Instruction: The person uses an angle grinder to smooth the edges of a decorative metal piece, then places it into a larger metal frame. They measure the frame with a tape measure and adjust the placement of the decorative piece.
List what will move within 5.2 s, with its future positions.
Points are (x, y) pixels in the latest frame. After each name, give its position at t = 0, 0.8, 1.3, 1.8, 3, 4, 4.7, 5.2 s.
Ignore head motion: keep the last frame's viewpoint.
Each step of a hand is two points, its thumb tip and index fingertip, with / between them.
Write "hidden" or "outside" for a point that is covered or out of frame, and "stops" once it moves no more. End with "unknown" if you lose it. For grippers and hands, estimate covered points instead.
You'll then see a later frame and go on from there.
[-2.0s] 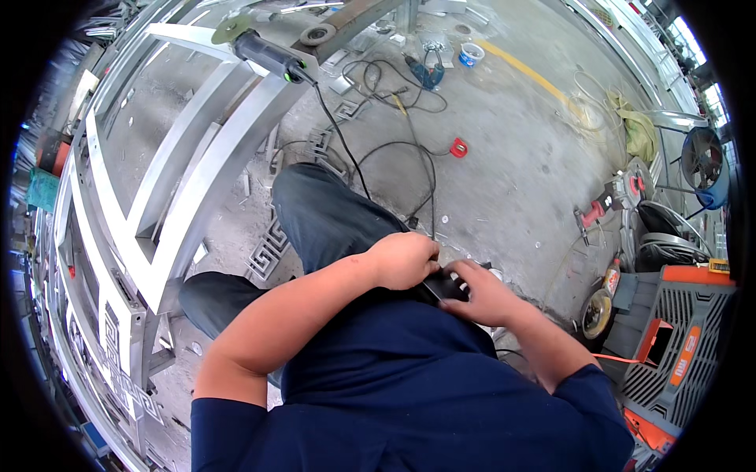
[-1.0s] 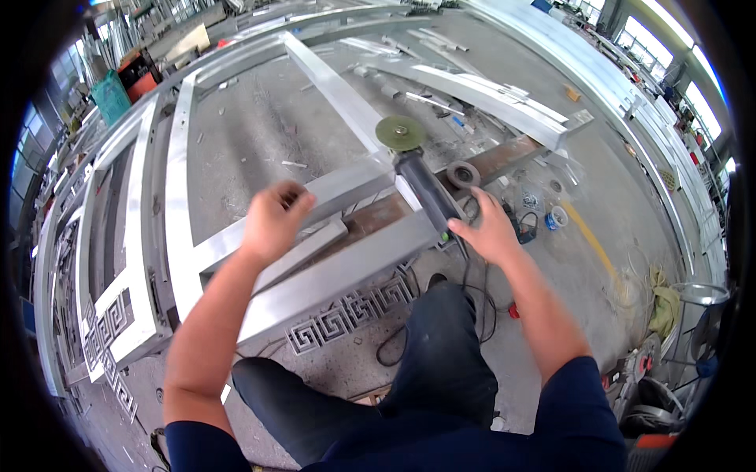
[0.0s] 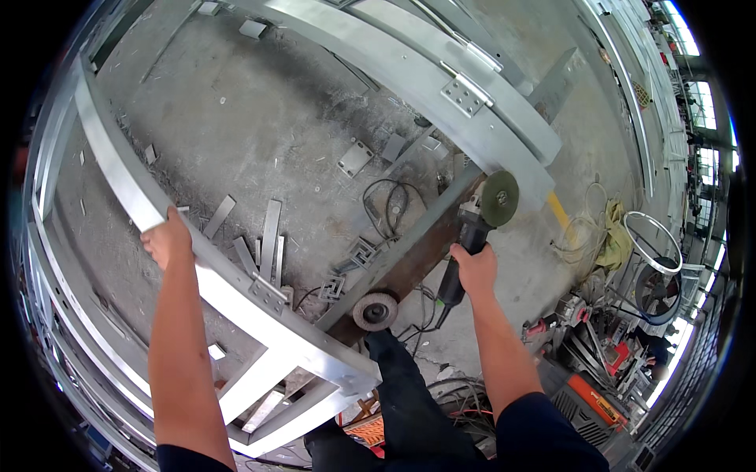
angle grinder with green disc: (472, 240) (462, 240) (446, 250) stops
Greek-key decorative metal strip: hidden outside outside outside (196, 14) outside (329, 438) (338, 452)
left hand: (170, 208)/(143, 240) (177, 225)/(147, 251) (178, 223)/(147, 249) (180, 224)/(150, 249) (186, 222)/(154, 247) (241, 403)/(209, 383) (338, 446)/(319, 443) (336, 442)/(325, 441)
right hand: (452, 250)/(468, 250) (448, 262)/(467, 243) (483, 271)/(502, 262) (365, 15)/(373, 20) (324, 100)/(310, 83) outside (325, 424)/(317, 419) (394, 419)/(397, 411)

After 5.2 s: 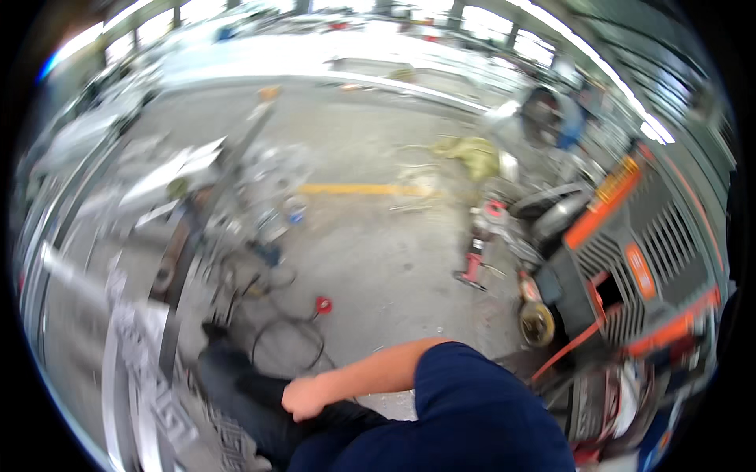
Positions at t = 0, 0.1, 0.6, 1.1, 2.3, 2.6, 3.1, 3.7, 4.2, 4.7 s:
angle grinder with green disc: (191, 212) (191, 212) (191, 212) (191, 212) (210, 183) (224, 187) (265, 287) (270, 296) (242, 303) (252, 304)
Greek-key decorative metal strip: (148, 372) (148, 372) (148, 372) (148, 372) (133, 325) (134, 334) (138, 344) (123, 381) (142, 365) (142, 365)
left hand: outside outside outside (211, 425)/(184, 405) (177, 411)/(138, 400) (179, 411)/(142, 398) (175, 404)/(145, 388) (161, 397)/(160, 403) (259, 385)/(227, 345) (307, 383)/(276, 344)
right hand: (300, 420)/(303, 409) (303, 416)/(307, 408) (290, 406)/(300, 392) (209, 365)/(215, 366) (216, 211)/(239, 197) (224, 207)/(232, 204) (274, 290)/(269, 292) (281, 306)/(272, 288) (250, 303)/(245, 279) (264, 299)/(257, 287)

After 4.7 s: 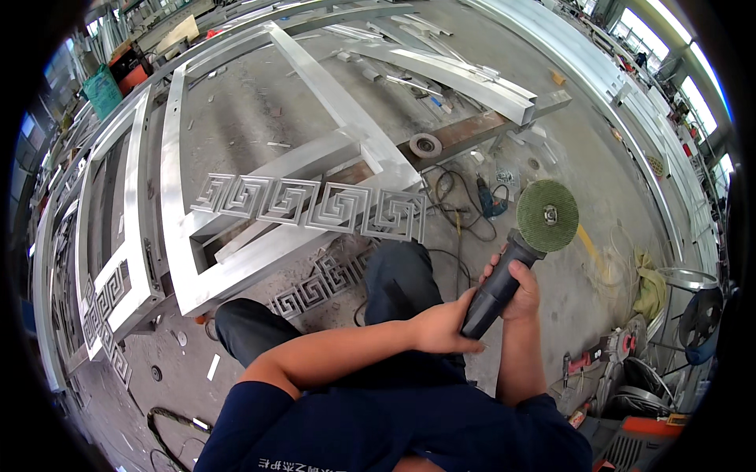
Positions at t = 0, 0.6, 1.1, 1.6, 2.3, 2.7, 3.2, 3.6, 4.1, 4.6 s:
angle grinder with green disc: (515, 262) (510, 263) (490, 257) (462, 244) (451, 232) (453, 206) (480, 267) (502, 253) (507, 260) (526, 272)
Greek-key decorative metal strip: (310, 205) (310, 205) (319, 196) hidden hidden (315, 198) (321, 196) (326, 198) (328, 200) (213, 59)
left hand: (479, 344)/(477, 296) (455, 336)/(465, 289) (398, 228)/(390, 177) unknown
right hand: (515, 263)/(505, 245) (511, 254)/(502, 258) (479, 269)/(479, 269) (451, 259)/(459, 265) (451, 247)/(462, 254) (450, 219)/(463, 226) (474, 281)/(485, 281) (496, 273)/(502, 264) (498, 275)/(503, 264) (517, 276)/(521, 272)

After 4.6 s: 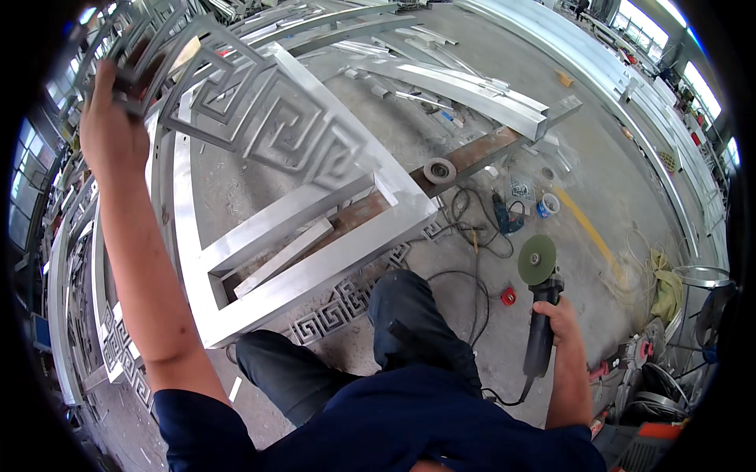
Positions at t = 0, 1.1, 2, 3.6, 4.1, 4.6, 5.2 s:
angle grinder with green disc: (543, 304) (537, 310) (541, 322) (527, 316) stops
Greek-key decorative metal strip: (224, 94) (357, 251) (356, 250) (359, 247) (357, 248) (361, 247) (364, 245)
left hand: (102, 69)/(118, 61) (380, 283)/(366, 263) (386, 262)/(396, 244) (425, 261)/(408, 212) (425, 261)/(407, 211) (423, 262)/(406, 212) (401, 270)/(374, 206)
right hand: (536, 305)/(539, 299) (531, 311)/(532, 309) (534, 319)/(538, 316) (521, 315)/(525, 312) stops

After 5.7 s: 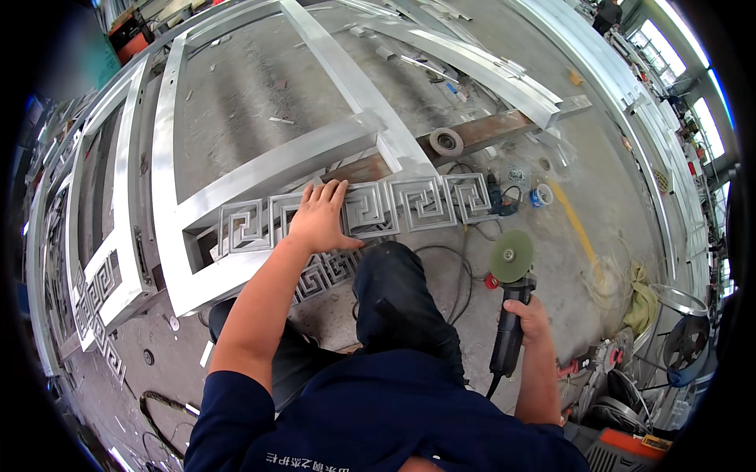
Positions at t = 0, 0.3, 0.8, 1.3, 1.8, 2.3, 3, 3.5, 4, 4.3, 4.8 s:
angle grinder with green disc: (514, 301) (513, 304) (514, 276) (492, 251) (486, 245) (495, 249) (485, 250) (483, 247) (483, 244) stops
Greek-key decorative metal strip: (357, 212) (359, 210) (353, 220) (342, 220) (339, 220) stops
left hand: (357, 245)/(342, 179) (358, 245)/(342, 180) (390, 251)/(381, 176) (422, 245)/(415, 182) (421, 247)/(417, 184) stops
right hand: (507, 303)/(508, 296) (506, 305)/(508, 299) (504, 277)/(507, 270) (481, 255)/(486, 252) (475, 248)/(481, 251) (482, 250)/(486, 248) (470, 253)/(476, 250) (469, 251)/(475, 247) (468, 248)/(475, 245) stops

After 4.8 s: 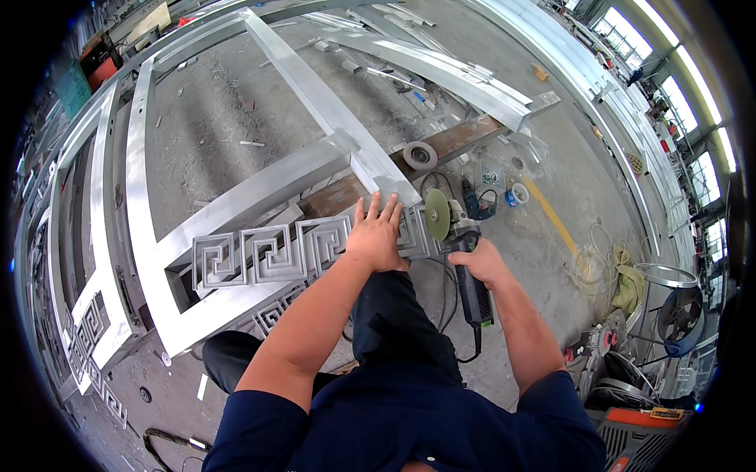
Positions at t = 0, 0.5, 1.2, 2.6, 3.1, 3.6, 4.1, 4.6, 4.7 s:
angle grinder with green disc: (464, 251) (465, 252) (463, 255) (512, 307) (480, 323) (469, 331) (463, 333) (474, 317) (474, 317)
Greek-key decorative metal strip: (316, 247) (316, 248) (315, 247) (331, 245) (322, 236) (309, 245) (315, 249) (326, 251) (330, 253)
right hand: (451, 257)/(456, 253) (451, 258)/(457, 253) (450, 264)/(458, 261) (499, 299)/(491, 298) (463, 328)/(467, 330) (459, 329)/(460, 332) (451, 335)/(450, 344) (399, 278)/(403, 289) (385, 256)/(389, 267)

